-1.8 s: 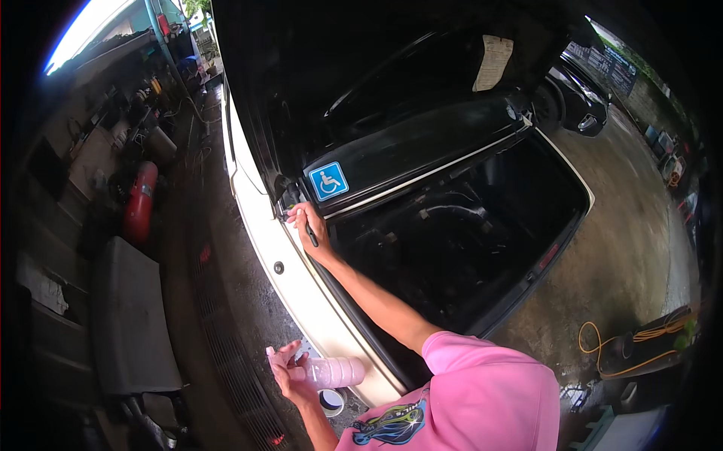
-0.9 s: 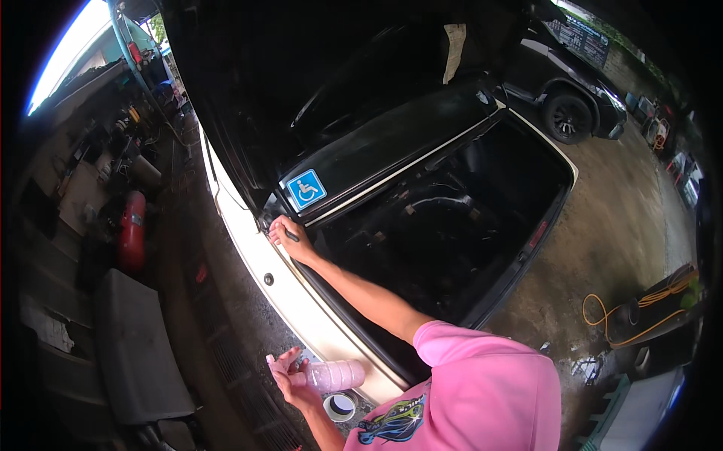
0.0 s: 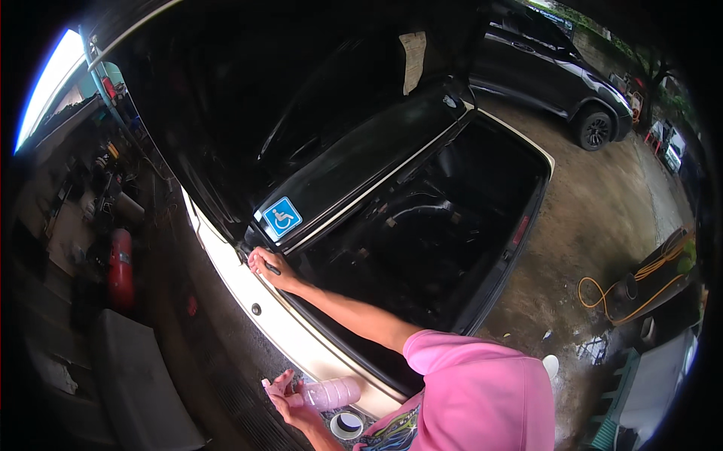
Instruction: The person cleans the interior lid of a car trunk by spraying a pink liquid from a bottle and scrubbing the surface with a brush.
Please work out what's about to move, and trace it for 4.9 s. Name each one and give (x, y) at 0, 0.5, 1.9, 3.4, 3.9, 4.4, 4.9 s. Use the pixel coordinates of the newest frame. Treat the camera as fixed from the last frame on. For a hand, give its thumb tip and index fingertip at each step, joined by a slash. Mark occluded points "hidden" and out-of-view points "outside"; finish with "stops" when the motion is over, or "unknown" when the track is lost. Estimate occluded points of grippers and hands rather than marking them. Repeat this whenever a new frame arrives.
pink spray bottle: (320, 395) (317, 400) (320, 397) (333, 413) (318, 408) (311, 408) (312, 407)
black detailing brush: (267, 264) (258, 271) (271, 267) (222, 187) (217, 177) (255, 244) (236, 208)
left hand: (268, 395)/(273, 375) (264, 399)/(264, 377) (269, 396)/(276, 376) (283, 424)/(286, 393) (271, 416)/(280, 383) (266, 417)/(270, 388) (267, 417)/(272, 388)
right hand: (253, 250)/(251, 258) (249, 255)/(245, 261) (259, 255)/(256, 261) (233, 195)/(230, 194) (223, 181)/(215, 180) (255, 239)/(254, 238) (244, 212)/(233, 208)

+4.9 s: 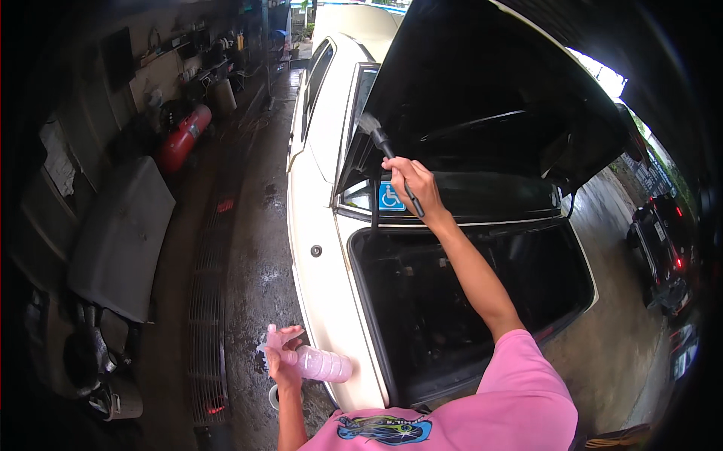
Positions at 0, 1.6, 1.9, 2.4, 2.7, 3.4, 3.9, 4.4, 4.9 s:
pink spray bottle: (311, 362) (444, 242) (504, 175) (517, 146) (487, 208) (375, 318) (458, 295) (522, 157) (442, 244)
black detailing brush: (392, 161) (574, 154) (576, 154) (564, 148) (492, 113) (554, 146) (594, 156) (601, 156) (574, 155)
left hand: (264, 344)/(284, 323) (468, 196)/(460, 183) (539, 104)/(522, 102) (539, 71)/(526, 75) (523, 113)/(504, 104) (373, 252)/(381, 233) (513, 209)/(492, 200) (568, 100)/(544, 96) (481, 148)/(463, 148)
right hand: (394, 168)/(391, 159) (573, 155)/(571, 142) (575, 153)/(569, 140) (560, 138)/(555, 127) (501, 115)/(499, 103) (550, 122)/(543, 113) (600, 139)/(591, 130) (609, 147)/(597, 138) (567, 134)/(557, 128)

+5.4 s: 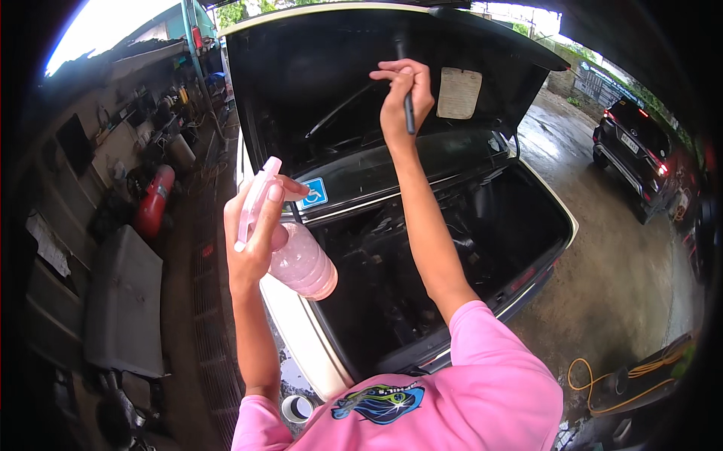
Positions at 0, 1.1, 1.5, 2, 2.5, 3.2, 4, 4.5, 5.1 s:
pink spray bottle: (291, 250) (295, 268) (316, 273) (316, 296) (326, 303) (329, 311) (318, 311) (405, 198) (434, 97)
black detailing brush: (406, 81) (372, 87) (390, 88) (400, 74) (409, 67) (394, 66) (426, 75) (497, 95) (450, 279)
left hand: (276, 182)/(295, 184) (273, 214)/(295, 213) (297, 218)/(316, 212) (290, 246)/(313, 241) (305, 257)/(326, 252) (314, 266)/(332, 261) (299, 268)/(319, 262) (403, 137)/(395, 123) (433, 45)/(423, 47)
right hand: (390, 64)/(378, 65) (379, 70)/(366, 69) (382, 66)/(369, 68) (384, 55)/(374, 59) (395, 51)/(385, 57) (383, 47)/(372, 56) (429, 61)/(420, 59) (489, 80)/(478, 79) (461, 257)/(438, 267)

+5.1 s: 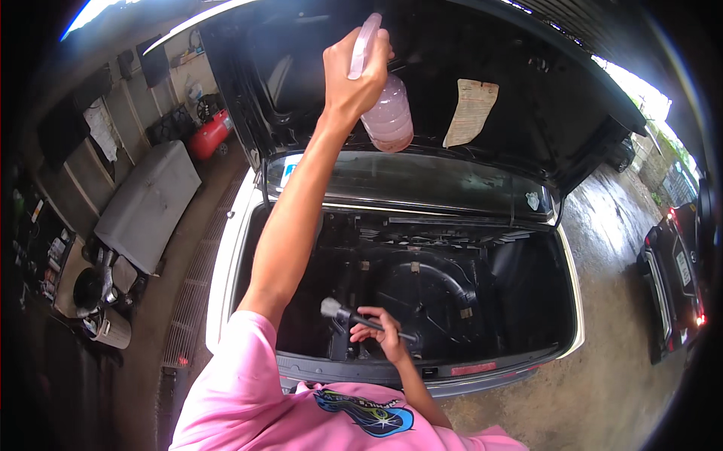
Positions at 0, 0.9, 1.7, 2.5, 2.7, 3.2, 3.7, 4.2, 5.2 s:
pink spray bottle: (383, 99) (211, 282) (216, 284) (238, 292) (244, 293) (251, 293) (279, 186) (428, 107) (267, 277)
black detailing brush: (366, 322) (350, 73) (424, 82) (432, 86) (451, 90) (453, 90) (447, 85) (509, 106) (399, 77)
left hand: (381, 28)/(383, 34) (196, 240)/(211, 235) (205, 242)/(227, 238) (226, 245)/(249, 243) (233, 245)/(256, 245) (239, 246)/(262, 248) (290, 110)/(306, 117) (455, 38)/(448, 47) (252, 219)/(274, 219)
right hand: (390, 307)/(365, 303) (355, 68)/(357, 59) (417, 63)/(418, 57) (421, 64)/(423, 60) (448, 62)/(450, 59) (454, 65)/(453, 62) (452, 54)/(449, 52) (512, 74)/(506, 72) (430, 53)/(425, 48)

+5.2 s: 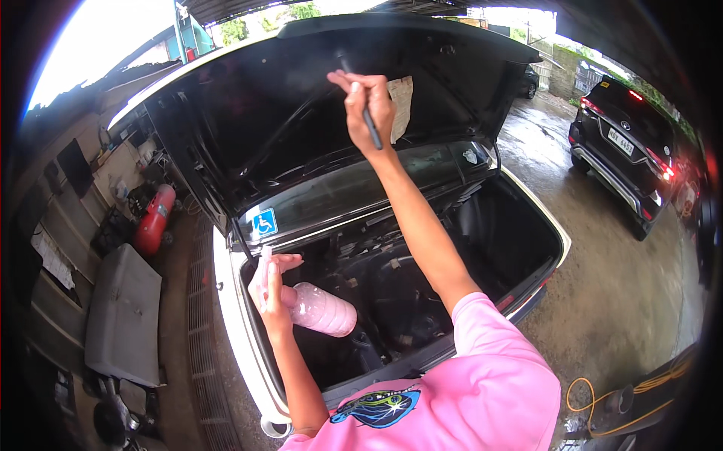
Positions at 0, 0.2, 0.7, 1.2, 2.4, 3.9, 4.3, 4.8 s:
pink spray bottle: (310, 304) (317, 312) (338, 316) (355, 319) (354, 328) (382, 353) (385, 354) (387, 350)
black detailing brush: (359, 97) (384, 95) (420, 89) (444, 94) (430, 100) (367, 111) (445, 99) (425, 106)
left hand: (275, 259)/(291, 253) (282, 267)/(297, 261) (307, 276)/(322, 269) (333, 278)/(345, 272) (333, 285)/(344, 280) (388, 324)/(391, 315) (384, 327)/(387, 317) (390, 319)/(391, 314)
right hand: (378, 72)/(372, 69) (379, 75)/(377, 74) (405, 70)/(402, 67) (430, 73)/(426, 68) (417, 81)/(415, 77) (418, 79)/(407, 77) (434, 80)/(421, 78) (435, 80)/(422, 81)

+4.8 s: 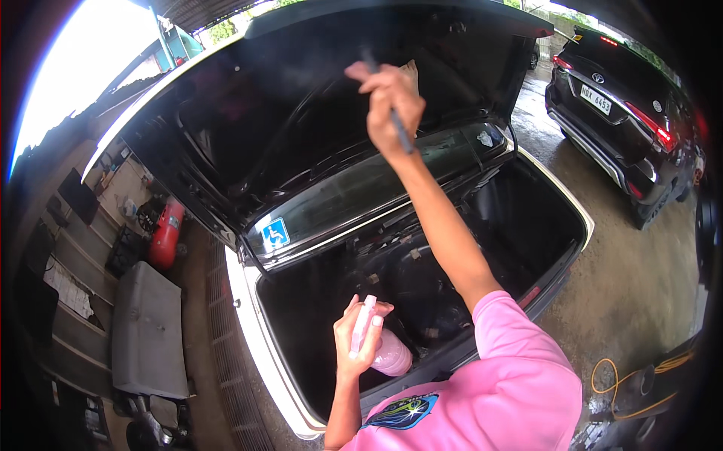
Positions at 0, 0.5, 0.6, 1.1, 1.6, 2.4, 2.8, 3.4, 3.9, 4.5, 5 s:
pink spray bottle: (382, 346) (380, 351) (385, 350) (375, 350) (371, 353) (357, 346) (351, 349) (346, 341) (372, 315) (429, 103) (446, 104)
black detailing brush: (387, 101) (341, 113) (411, 88) (357, 111) (373, 101) (404, 95) (354, 118) (317, 130) (455, 317) (528, 261) (531, 254)
left hand: (381, 316)/(384, 310) (374, 320)/(380, 313) (377, 323)/(381, 314) (369, 317)/(376, 311) (357, 319)/(364, 312) (336, 313)/(345, 308) (332, 315)/(341, 309) (325, 308)/(334, 301) (361, 274)/(367, 270) (424, 52)/(414, 54) (443, 51)/(437, 59)
right hand: (393, 73)/(380, 76) (357, 82)/(345, 85) (402, 66)/(390, 65) (378, 80)/(364, 84) (364, 84)/(354, 87) (385, 80)/(369, 82) (374, 81)/(363, 87) (334, 111)/(326, 119) (470, 307)/(455, 307) (548, 248)/(523, 256) (551, 243)/(529, 247)

